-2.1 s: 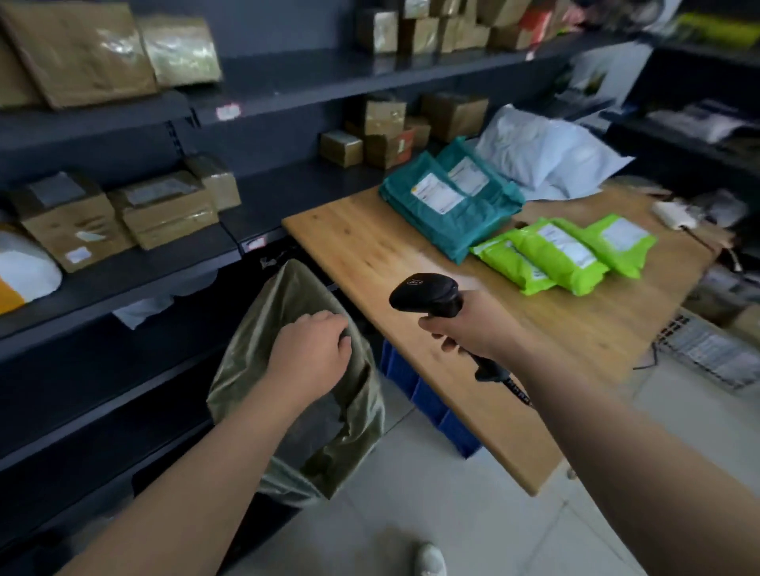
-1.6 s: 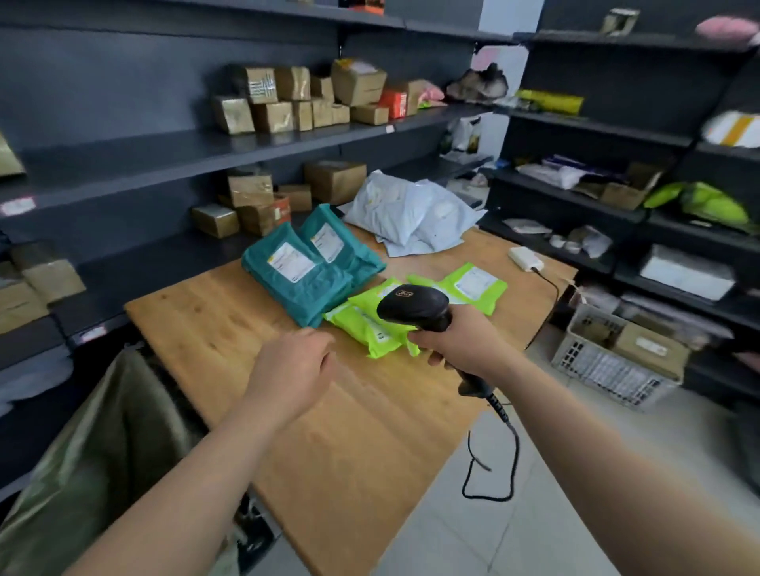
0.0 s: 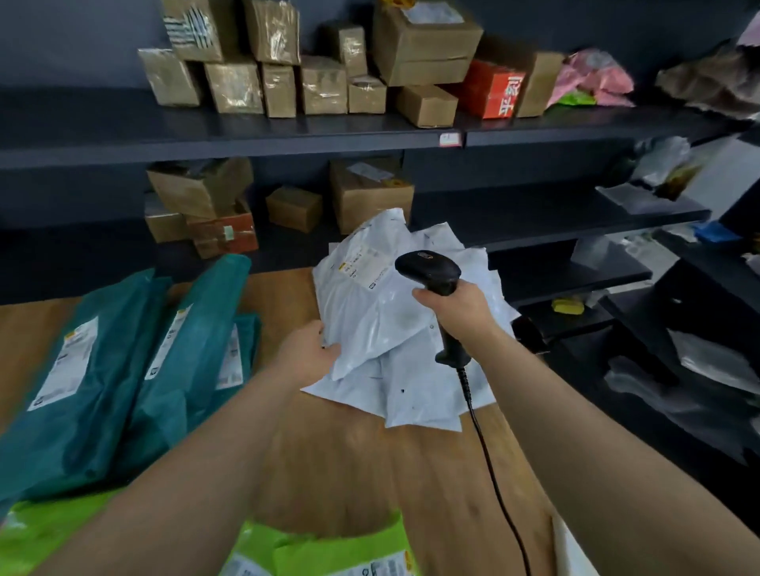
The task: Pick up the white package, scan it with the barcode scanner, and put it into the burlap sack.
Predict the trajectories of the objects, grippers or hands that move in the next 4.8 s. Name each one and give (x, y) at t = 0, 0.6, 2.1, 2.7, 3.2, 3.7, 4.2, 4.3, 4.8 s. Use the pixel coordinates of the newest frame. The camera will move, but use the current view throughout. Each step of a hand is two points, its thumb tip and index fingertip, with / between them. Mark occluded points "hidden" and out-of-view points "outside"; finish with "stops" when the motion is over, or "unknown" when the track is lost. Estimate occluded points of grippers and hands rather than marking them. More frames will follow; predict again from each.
black barcode scanner: (437, 283) (432, 305) (383, 431) (386, 450) (299, 546) outside hidden hidden outside
white plastic package: (368, 291) (363, 322) (281, 381) (271, 395) (159, 491) outside hidden hidden outside
left hand: (338, 343)/(325, 349) (332, 316)/(336, 347) (245, 420)/(240, 389) (234, 432)/(234, 394) (92, 518)/(109, 472) unknown
right hand: (418, 293)/(429, 303) (412, 317)/(419, 322) (347, 458)/(364, 475) (355, 479)/(373, 510) (236, 557)/(240, 554) unknown

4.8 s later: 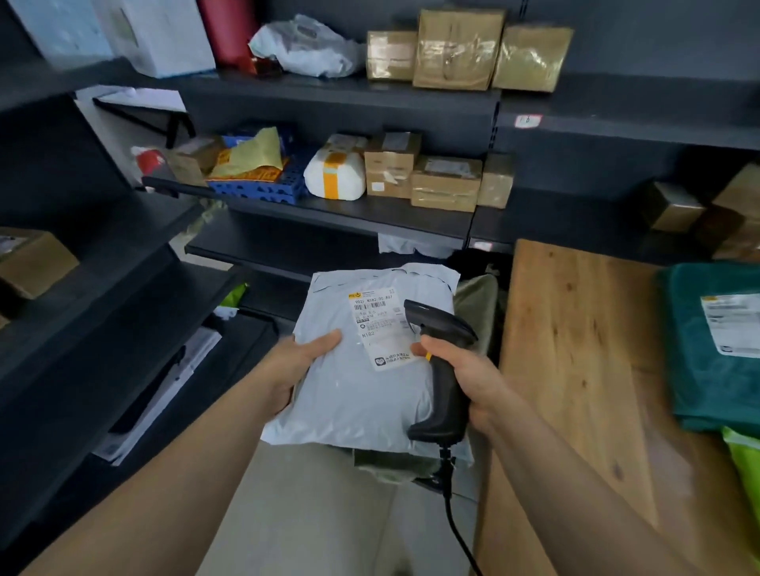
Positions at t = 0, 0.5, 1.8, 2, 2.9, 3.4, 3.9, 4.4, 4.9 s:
black barcode scanner: (444, 342) (439, 328) (420, 373) (423, 370) outside hidden hidden outside outside
white plastic package: (366, 360) (396, 340) (389, 372) (389, 372) hidden hidden hidden hidden hidden
green burlap sack: (473, 315) (473, 315) (447, 364) (439, 364) (424, 354) (424, 354) hidden hidden hidden
left hand: (347, 328)/(337, 337) (370, 324)/(366, 333) (352, 354)/(355, 345) (356, 355)/(358, 346) (504, 431)/(499, 422) outside outside outside outside
right hand: (418, 343)/(411, 354) (415, 321)/(419, 329) (409, 368)/(414, 376) (408, 368)/(415, 375) (643, 560)/outside unknown

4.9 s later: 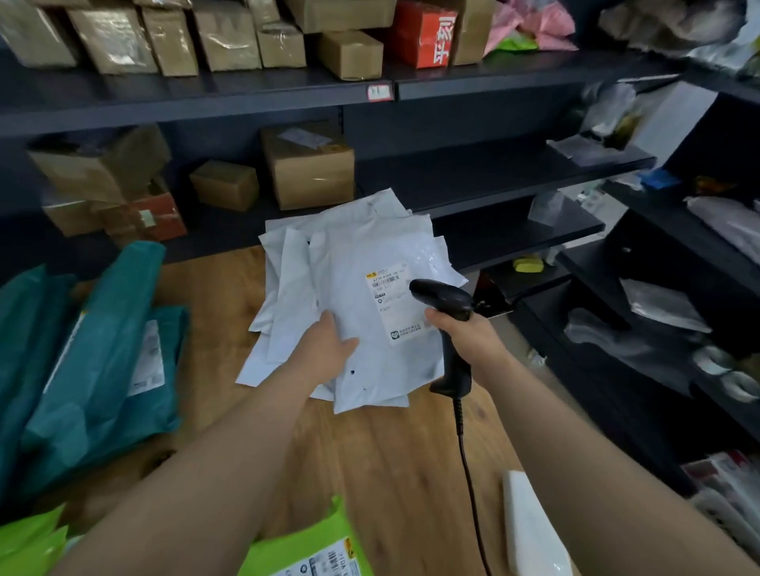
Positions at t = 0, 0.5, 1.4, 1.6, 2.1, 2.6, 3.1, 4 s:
black barcode scanner: (448, 310) (443, 329) (346, 454) (303, 490) (286, 516) (295, 503) (247, 525) hidden
white plastic package: (380, 309) (365, 332) (220, 406) (186, 410) (163, 406) (157, 406) (46, 547) hidden
left hand: (357, 337)/(336, 328) (338, 340)/(337, 331) (191, 433)/(199, 410) (160, 441)/(166, 413) (142, 438)/(148, 405) (143, 435)/(145, 412) outside/(41, 474) unknown
right hand: (424, 312)/(430, 311) (417, 332)/(420, 334) (303, 481)/(322, 495) (266, 517)/(288, 543) (249, 546)/(265, 563) (250, 536)/(275, 544) (175, 542)/(211, 517) unknown

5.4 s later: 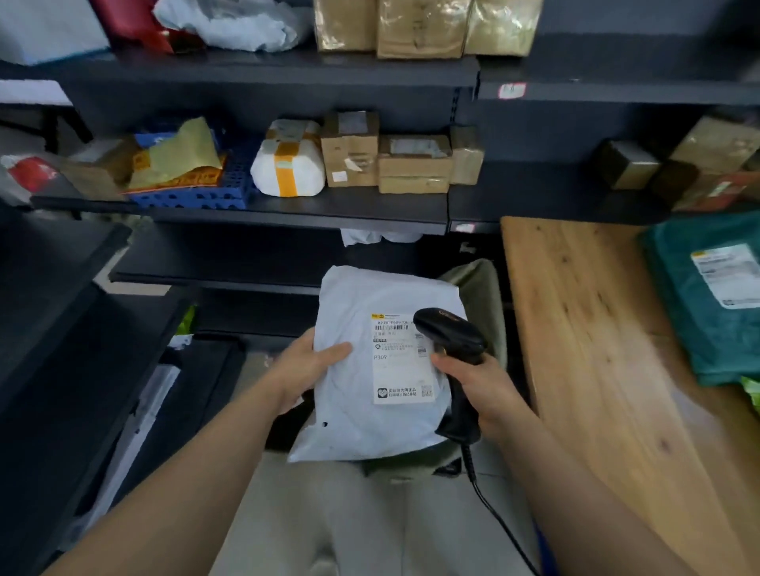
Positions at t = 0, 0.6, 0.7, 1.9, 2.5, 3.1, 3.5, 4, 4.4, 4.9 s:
black barcode scanner: (456, 347) (470, 353) (470, 355) (476, 364) (429, 345) (428, 346) (438, 362) (486, 379) outside outside
white plastic package: (380, 366) (410, 391) (411, 394) (439, 420) (394, 410) (403, 369) (398, 374) (421, 367) stops
green burlap sack: (475, 309) (475, 309) (475, 309) (456, 344) (445, 328) (441, 353) (451, 356) (427, 359) stops
left hand: (353, 346)/(349, 330) (392, 356)/(390, 347) (388, 348)/(386, 345) (394, 409)/(397, 410) (326, 343)/(324, 342) (337, 348)/(340, 358) (352, 352)/(351, 361) (397, 359)/(394, 359) (627, 449)/(616, 430) outside
right hand: (429, 358)/(433, 350) (455, 373)/(462, 366) (455, 376)/(461, 369) (461, 381)/(464, 383) (416, 365)/(418, 357) (414, 353)/(418, 356) (426, 375)/(429, 374) (468, 395)/(478, 400) outside outside

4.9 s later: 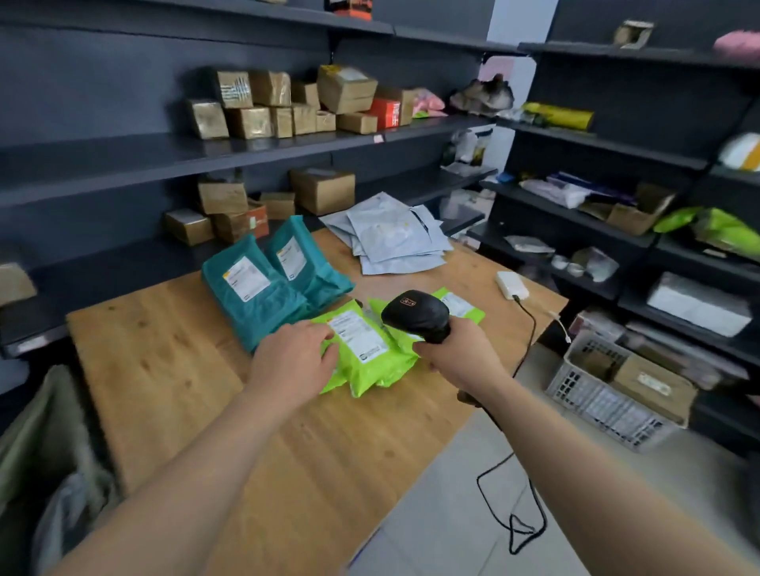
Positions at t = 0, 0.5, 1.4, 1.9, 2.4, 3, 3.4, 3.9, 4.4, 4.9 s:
black barcode scanner: (425, 322) (477, 230) (447, 228) (448, 225) (439, 240) (443, 225) (444, 222) (447, 224) (444, 221) (424, 228)
white package with black strip: (392, 232) (392, 232) (398, 232) (404, 242) (406, 260) (419, 260) (403, 252) (393, 256) (394, 250) (386, 247)
left hand: (339, 336)/(336, 327) (405, 251)/(398, 257) (382, 255)/(365, 250) (409, 269)/(409, 272) (377, 257)/(356, 246) (404, 254)/(397, 257) (391, 246)/(388, 249) (380, 255)/(376, 254) (380, 247)/(376, 246) (356, 226)/(348, 223)
right hand: (420, 348)/(428, 347) (476, 248)/(479, 249) (440, 232)/(441, 233) (441, 229)/(441, 231) (435, 249)/(436, 247) (439, 233)/(441, 236) (440, 231)/(445, 234) (446, 234)/(448, 235) (439, 229)/(436, 231) (417, 235)/(418, 240)

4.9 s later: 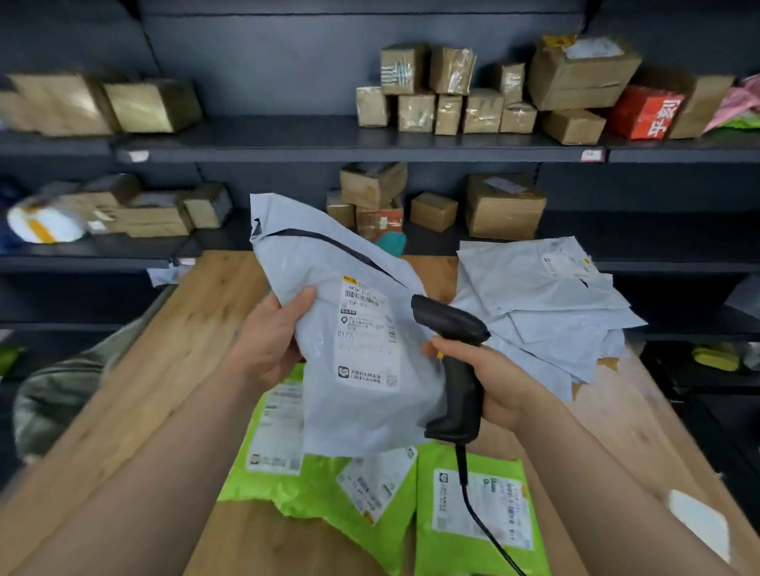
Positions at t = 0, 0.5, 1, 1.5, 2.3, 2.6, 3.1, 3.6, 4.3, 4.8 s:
black barcode scanner: (455, 340) (44, 420) outside outside (84, 364) (125, 371) (146, 367) (124, 369) outside outside
white package with black strip: (356, 338) outside outside outside (54, 385) (93, 387) (107, 376) (85, 379) stops
green burlap sack: (71, 392) (71, 392) (71, 392) (71, 392) (71, 392) (133, 355) (113, 349) (130, 360) (83, 361) (83, 361)
left hand: (314, 290)/(323, 279) outside outside outside (52, 371)/(65, 369) (80, 379)/(84, 385) (45, 374)/(62, 355) (52, 385)/(66, 362) outside outside/(1, 426)
right hand: (432, 344)/(426, 353) outside/(12, 443) outside outside (66, 369)/(75, 372) (107, 374)/(119, 378) (133, 368)/(142, 373) (109, 376)/(119, 376) outside outside

